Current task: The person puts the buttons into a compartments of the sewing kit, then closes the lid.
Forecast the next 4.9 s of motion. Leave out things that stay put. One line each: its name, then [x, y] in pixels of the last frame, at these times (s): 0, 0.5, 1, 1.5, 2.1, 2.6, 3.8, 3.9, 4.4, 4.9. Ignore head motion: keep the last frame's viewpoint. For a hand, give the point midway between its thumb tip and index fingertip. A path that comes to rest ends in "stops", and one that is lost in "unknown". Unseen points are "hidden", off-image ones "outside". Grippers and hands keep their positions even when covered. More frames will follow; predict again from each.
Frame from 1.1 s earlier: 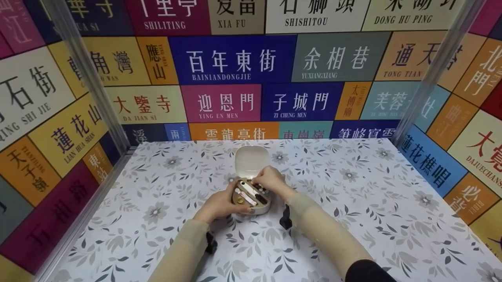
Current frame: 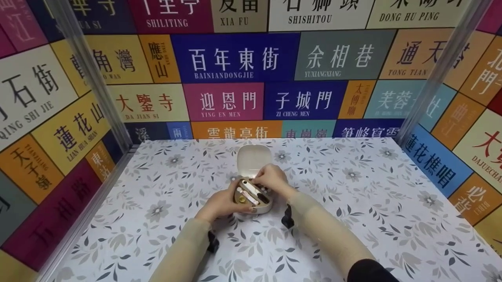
left hand: [253, 189] [253, 189] [253, 189] [254, 189] [255, 189] [253, 188] [243, 144] [243, 144] [247, 144] [249, 144]
right hand: [259, 178] [277, 162] [281, 175] [275, 187] stops

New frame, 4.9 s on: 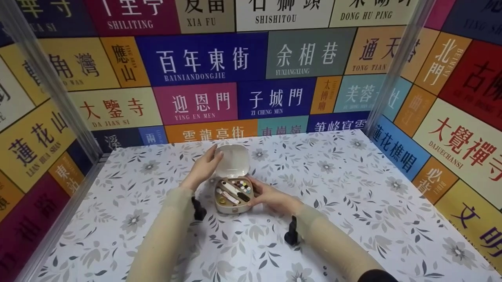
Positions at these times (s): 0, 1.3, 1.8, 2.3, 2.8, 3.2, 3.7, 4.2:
left hand: [225, 144] [227, 150] [229, 155] [231, 160] [231, 165] [231, 174] [232, 185] [232, 191]

